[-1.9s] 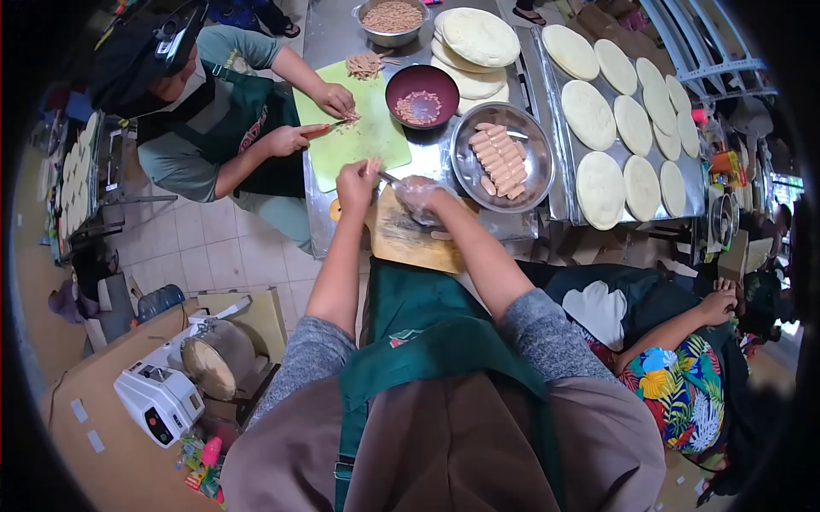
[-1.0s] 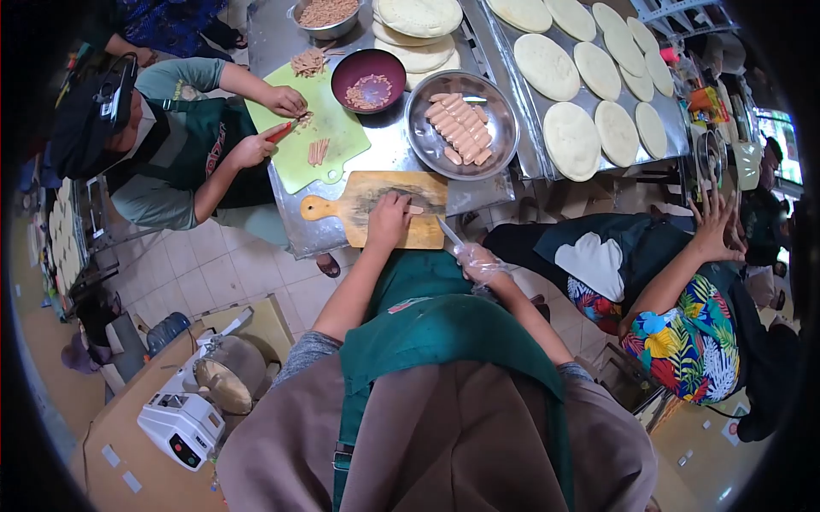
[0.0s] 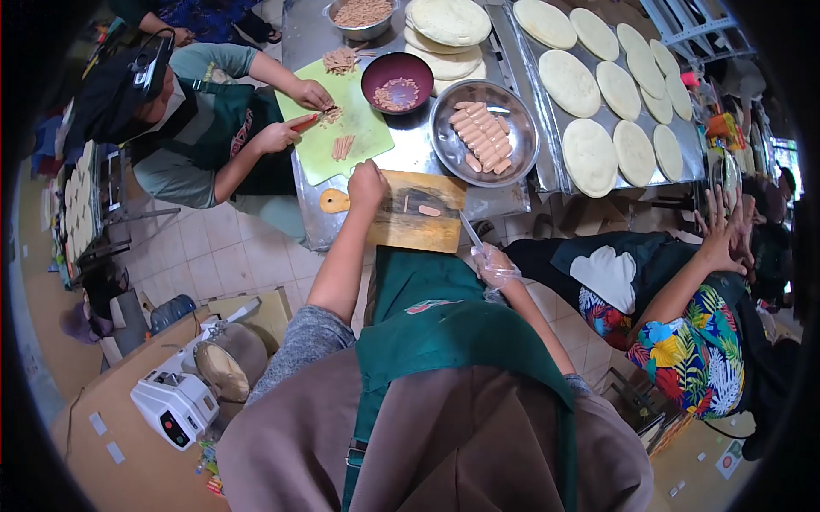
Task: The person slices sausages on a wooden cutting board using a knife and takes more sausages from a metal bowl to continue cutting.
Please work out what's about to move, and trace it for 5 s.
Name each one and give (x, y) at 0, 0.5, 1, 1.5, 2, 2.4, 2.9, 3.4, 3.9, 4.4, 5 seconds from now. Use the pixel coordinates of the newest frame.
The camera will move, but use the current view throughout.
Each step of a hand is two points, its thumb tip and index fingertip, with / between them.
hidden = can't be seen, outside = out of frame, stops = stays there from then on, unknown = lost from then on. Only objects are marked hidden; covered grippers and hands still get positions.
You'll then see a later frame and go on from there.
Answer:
small kitchen knife: (471, 234) (477, 234) (465, 232) (436, 216) (428, 204) (442, 226) (436, 215) (431, 204) (463, 229) (450, 208) (422, 185)
pink sausage half: (429, 210) (429, 210) (433, 207) (417, 198) (420, 196) (421, 197) (422, 196) (422, 196) (429, 198) (438, 195) (395, 164)
left hand: (382, 176)/(376, 176) (380, 174)/(376, 175) (430, 217)/(430, 205) (419, 195)/(416, 196) (416, 192)/(415, 198) (416, 192)/(417, 197) (416, 192)/(417, 196) (419, 194)/(418, 197) (426, 193)/(420, 194) (444, 200)/(435, 196) (362, 119)/(353, 118)
right hand: (472, 251)/(477, 259) (478, 251)/(483, 258) (476, 253)/(479, 254) (442, 234)/(446, 232) (439, 225)/(442, 223) (454, 247)/(456, 241) (449, 237)/(452, 235) (439, 217)/(443, 218) (477, 249)/(476, 251) (456, 221)/(458, 234) (432, 200)/(437, 210)

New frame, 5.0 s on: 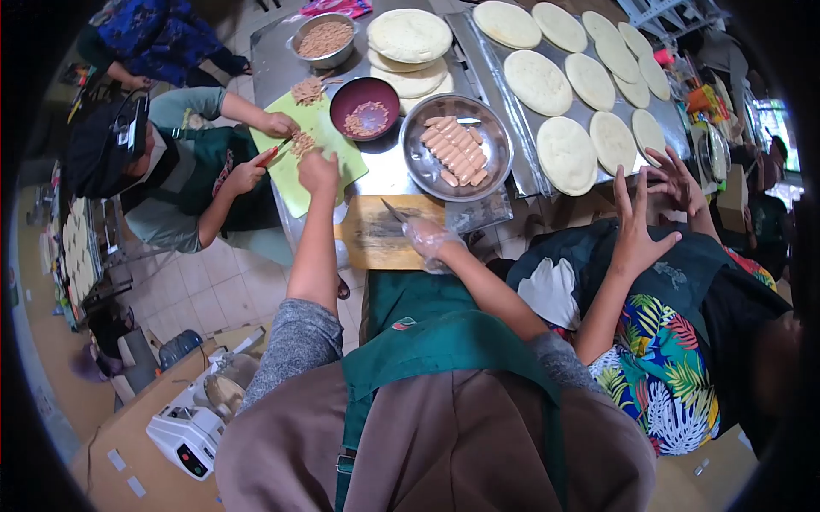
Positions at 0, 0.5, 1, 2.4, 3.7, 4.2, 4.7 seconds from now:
small kitchen knife: (397, 214) (462, 252) (458, 251) (410, 236) stops
pink sausage half: (370, 191) (336, 173) stops
left hand: (335, 155)/(326, 154) (486, 138)/(483, 137) (481, 136)/(476, 138) (397, 223)/(400, 228) stops
right hand: (407, 228)/(414, 234) (466, 273)/(467, 277) (464, 269)/(467, 273) (424, 257)/(425, 252) (416, 245)/(420, 245) (424, 250)/(428, 249) (415, 247)/(419, 244)

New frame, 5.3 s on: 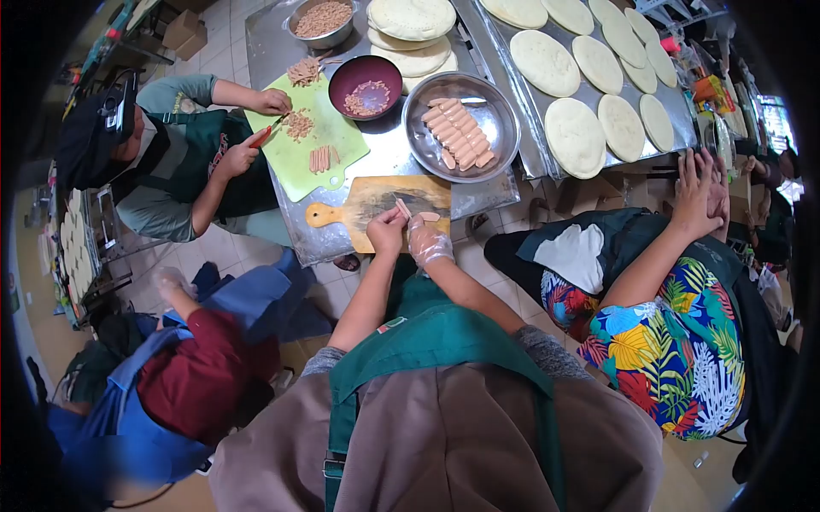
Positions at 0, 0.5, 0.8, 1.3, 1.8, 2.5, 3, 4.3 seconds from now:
small kitchen knife: (409, 216) (435, 234) (434, 222) (407, 229) (432, 220) (411, 215) (413, 217) (418, 227)
right hand: (416, 231)/(419, 227) (449, 253)/(454, 255) (447, 245)/(450, 244) (415, 243)/(422, 253) (437, 236)/(444, 249) (421, 232)/(427, 233) (428, 236)/(433, 234) (432, 249)/(435, 247)

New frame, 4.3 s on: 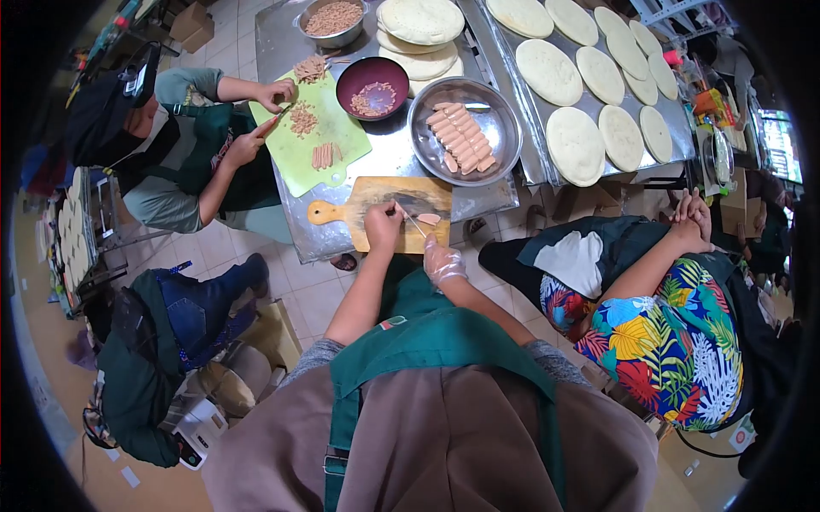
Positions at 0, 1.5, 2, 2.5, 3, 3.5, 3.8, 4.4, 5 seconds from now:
small kitchen knife: (418, 227) (410, 216) (405, 207) (410, 207) (406, 200) (405, 197) (407, 197) (429, 181) (393, 182)
pink sausage piece: (401, 210) (402, 207) (395, 197) (399, 195) (401, 192) (401, 190) (400, 189) (398, 186) (376, 197)
left hand: (400, 214)/(393, 204) (401, 210)/(396, 204) (393, 200)/(388, 196) (392, 198)/(389, 195) (393, 191)/(393, 196) (394, 196)/(392, 196) (396, 198)/(391, 194) (405, 187)/(389, 193) (384, 199)/(379, 201)
right hand: (430, 249)/(433, 248) (420, 233)/(423, 231) (415, 224)/(421, 222) (425, 227)/(428, 227) (419, 216)/(422, 219) (414, 209)/(416, 211) (416, 216)/(420, 217) (425, 211)/(444, 206) (398, 208)/(410, 214)

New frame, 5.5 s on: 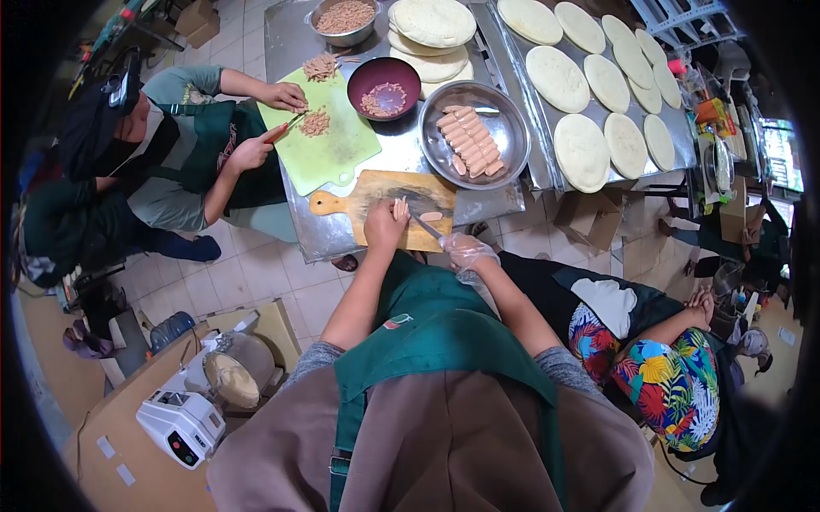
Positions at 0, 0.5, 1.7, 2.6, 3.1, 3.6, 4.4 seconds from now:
small kitchen knife: (427, 228) (377, 188) (448, 220) (423, 217) (429, 224) (420, 209) (423, 212)
pink sausage piece: (400, 206) (363, 179) (337, 153) stops
pink sausage half: (430, 216) hidden (403, 198) (409, 200) stops
left hand: (408, 216)/(396, 205) (367, 185)/(361, 180) (410, 200)/(405, 204) stops
right hand: (441, 242)/(451, 251) (389, 199)/(395, 204) (462, 241)/(464, 246) (431, 237)/(434, 233) (443, 250)/(445, 244) (428, 224)/(433, 221) (436, 230)/(439, 230)

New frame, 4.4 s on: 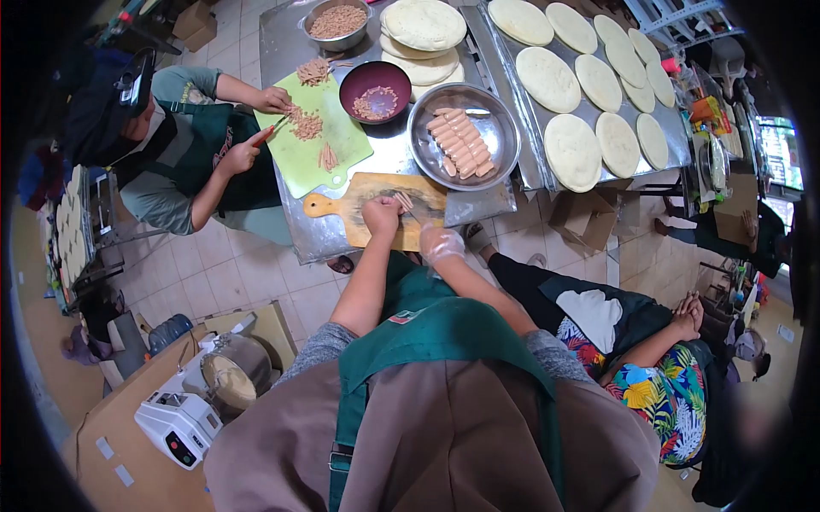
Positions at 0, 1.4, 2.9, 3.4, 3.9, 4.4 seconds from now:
small kitchen knife: (415, 216) (456, 216) (472, 235) (441, 216) (432, 216) (437, 205)
pink sausage half: (404, 201) (346, 170) (334, 160) stops
short pink sausage: hidden hidden (434, 164) (386, 222) (365, 224) (365, 228)
left hand: (396, 201)/(396, 205) (355, 169)/(353, 175) (433, 166)/(426, 163) (389, 224)/(376, 221) (369, 225)/(358, 224) (372, 227)/(362, 230)
right hand: (428, 234)/(431, 234) (462, 235)/(467, 239) (476, 255)/(481, 259) (444, 237)/(450, 238) (431, 243)/(444, 240) (436, 233)/(452, 226)

